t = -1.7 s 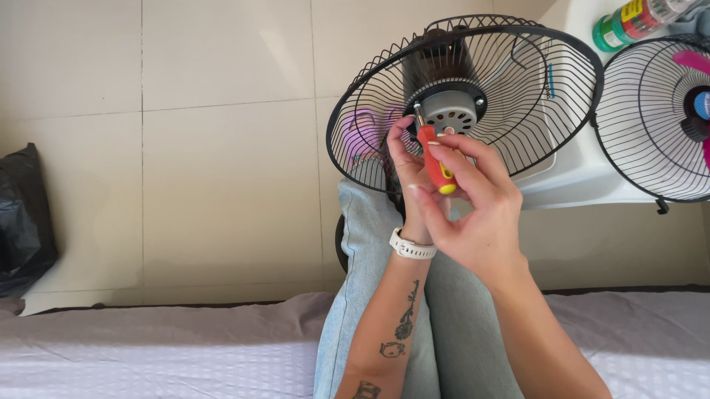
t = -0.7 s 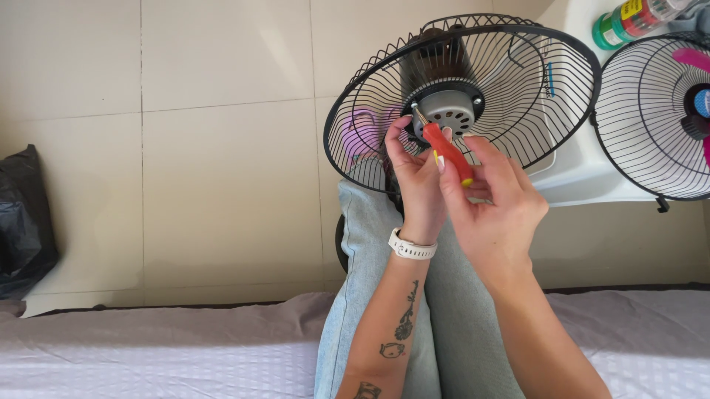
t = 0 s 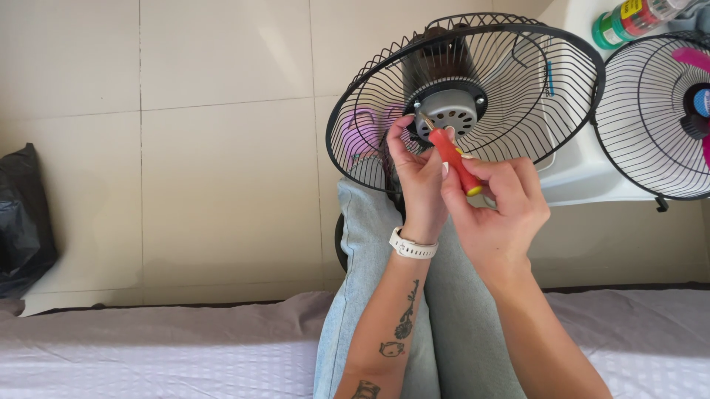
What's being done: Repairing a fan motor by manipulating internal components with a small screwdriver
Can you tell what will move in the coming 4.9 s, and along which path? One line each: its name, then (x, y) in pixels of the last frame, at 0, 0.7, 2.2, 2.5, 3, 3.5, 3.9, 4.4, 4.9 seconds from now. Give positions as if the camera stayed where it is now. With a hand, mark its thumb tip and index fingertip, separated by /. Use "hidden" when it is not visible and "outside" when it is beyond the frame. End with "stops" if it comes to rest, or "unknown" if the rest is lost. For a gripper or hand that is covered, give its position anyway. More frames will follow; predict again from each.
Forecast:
red and yellow screwdriver: (450, 153) (438, 151) (438, 150) (441, 145) (440, 147) (437, 138) (440, 148) (433, 149) (441, 149)
right hand: (454, 165)/(469, 164) (440, 168)/(453, 160) (423, 170)/(450, 153) (436, 153)/(460, 169) (433, 162)/(450, 144) (452, 146)/(455, 140) (432, 162)/(464, 162) (415, 168)/(456, 165) (459, 138)/(462, 192)

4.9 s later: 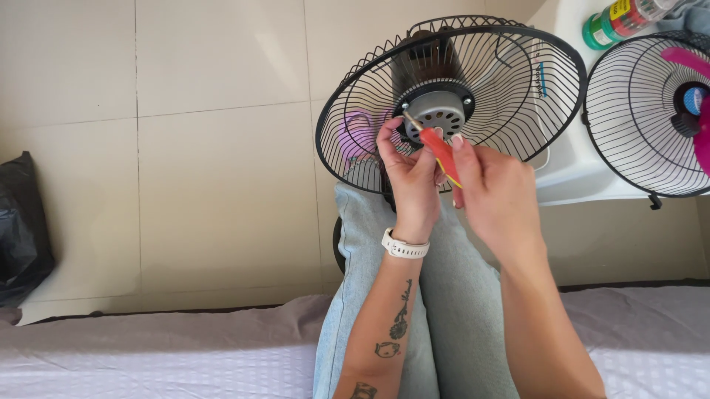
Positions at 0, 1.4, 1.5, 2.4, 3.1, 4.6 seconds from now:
red and yellow screwdriver: (437, 149) (457, 172) (447, 167) (432, 128) (444, 94) (433, 117)
black pedestal fan with motor and rear grille: (436, 110) (407, 92) (406, 90) (409, 45) (415, 26) (414, 50)
left hand: (434, 135)/(400, 125) (410, 104)/(373, 100) (411, 103)/(373, 99) (416, 72)/(419, 66) (418, 50)/(426, 43) (423, 82)/(426, 73)
right hand: (454, 137)/(459, 190) (422, 147)/(444, 170) (405, 147)/(430, 168) (399, 119)/(423, 127) (413, 75)/(434, 90) (415, 97)/(425, 112)

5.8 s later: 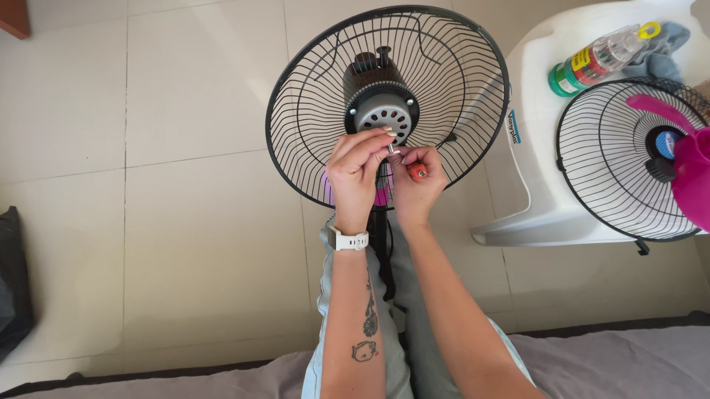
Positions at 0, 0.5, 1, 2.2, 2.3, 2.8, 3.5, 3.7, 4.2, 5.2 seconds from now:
red and yellow screwdriver: (417, 171) (415, 171) (414, 170) (394, 185) (393, 184) (393, 183) (399, 182) (401, 181) (405, 188) (399, 190)
black pedestal fan with motor and rear grille: (384, 115) (384, 116) (383, 115) (384, 115) (383, 114) (384, 115) (386, 116) (391, 119) (404, 126) (392, 129)
left hand: (391, 145)/(393, 136) (391, 146)/(394, 136) (391, 145)/(394, 135) (390, 143)/(394, 135) (390, 143)/(394, 135) (391, 142)/(394, 135) (394, 146)/(397, 136) (399, 146)/(403, 138) (411, 154)/(415, 151) (393, 155)/(401, 151)
right hand: (392, 147)/(406, 162) (392, 148)/(404, 162) (389, 148)/(404, 163) (390, 185)/(390, 184) (388, 185)/(388, 185) (388, 182)/(387, 183) (392, 188)/(401, 187) (398, 182)/(398, 188) (395, 186)/(404, 190) (390, 182)/(391, 184)

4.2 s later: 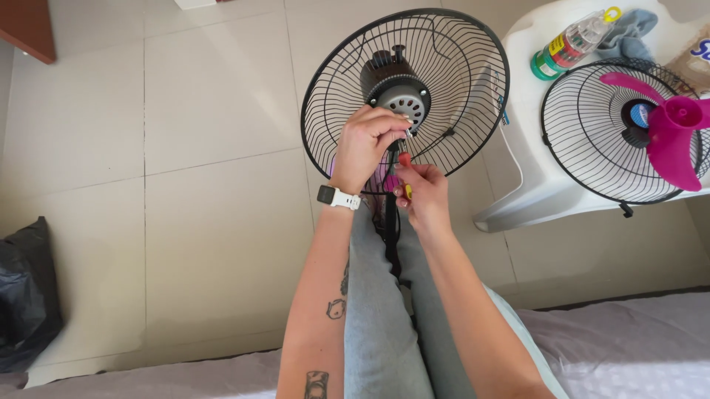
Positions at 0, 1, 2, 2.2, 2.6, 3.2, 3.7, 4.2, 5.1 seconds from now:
black pedestal fan with motor and rear grille: (401, 105) (390, 108) (396, 110) (387, 110) (394, 111) (392, 108) (388, 110) (387, 111) (382, 111)
left hand: (409, 130)/(411, 127) (392, 131)/(399, 127) (401, 135)/(408, 131) (393, 135)/(399, 131) (407, 175)/(406, 132) (416, 208)/(404, 126) (412, 216)/(401, 131) (412, 211)/(401, 129) (407, 209)/(396, 129)
right hand: (395, 164)/(404, 169) (392, 161)/(393, 164) (397, 156)/(397, 165) (407, 154)/(401, 156) (400, 155)/(387, 159) (400, 153)/(388, 155) (394, 155)/(399, 156) (394, 159)/(396, 160) (398, 159)/(400, 155)

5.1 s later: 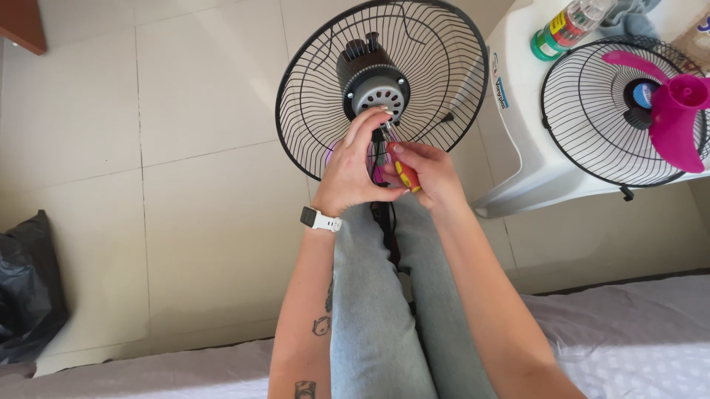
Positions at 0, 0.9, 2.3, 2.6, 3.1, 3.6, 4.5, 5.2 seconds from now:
left hand: (405, 198)/(392, 115) (407, 199)/(396, 116) (413, 206)/(395, 115) (414, 207)/(399, 116) (409, 168)/(399, 116) (414, 180)/(401, 118) stops
right hand: (396, 146)/(398, 142) (398, 143)/(389, 143) (397, 142)/(388, 154) (396, 143)/(396, 154) (401, 143)/(401, 152) (395, 146)/(388, 157) (398, 147)/(396, 156) (403, 149)/(395, 157)

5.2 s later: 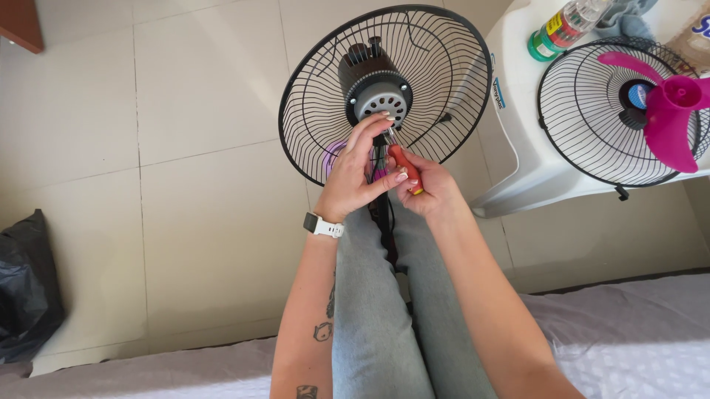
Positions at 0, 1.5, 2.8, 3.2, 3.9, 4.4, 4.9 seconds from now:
red and yellow screwdriver: (404, 164) (401, 173) (400, 167) (393, 175) (388, 179) (406, 171) (391, 163)
black pedestal fan with motor and rear grille: (380, 103) (385, 108) (377, 113) (378, 113) (381, 115) (382, 120) (369, 107)
left hand: (408, 177)/(393, 120) (379, 175)/(397, 126) (378, 178)/(390, 130) (382, 175)/(391, 132) (393, 137)/(391, 137) (397, 139)/(396, 142) (378, 135)/(382, 130)
right hand: (402, 149)/(394, 156) (394, 149)/(393, 161) (400, 147)/(395, 160) (390, 156)/(385, 168) (384, 157)/(381, 167) (397, 154)/(392, 157) (387, 145)/(377, 151)

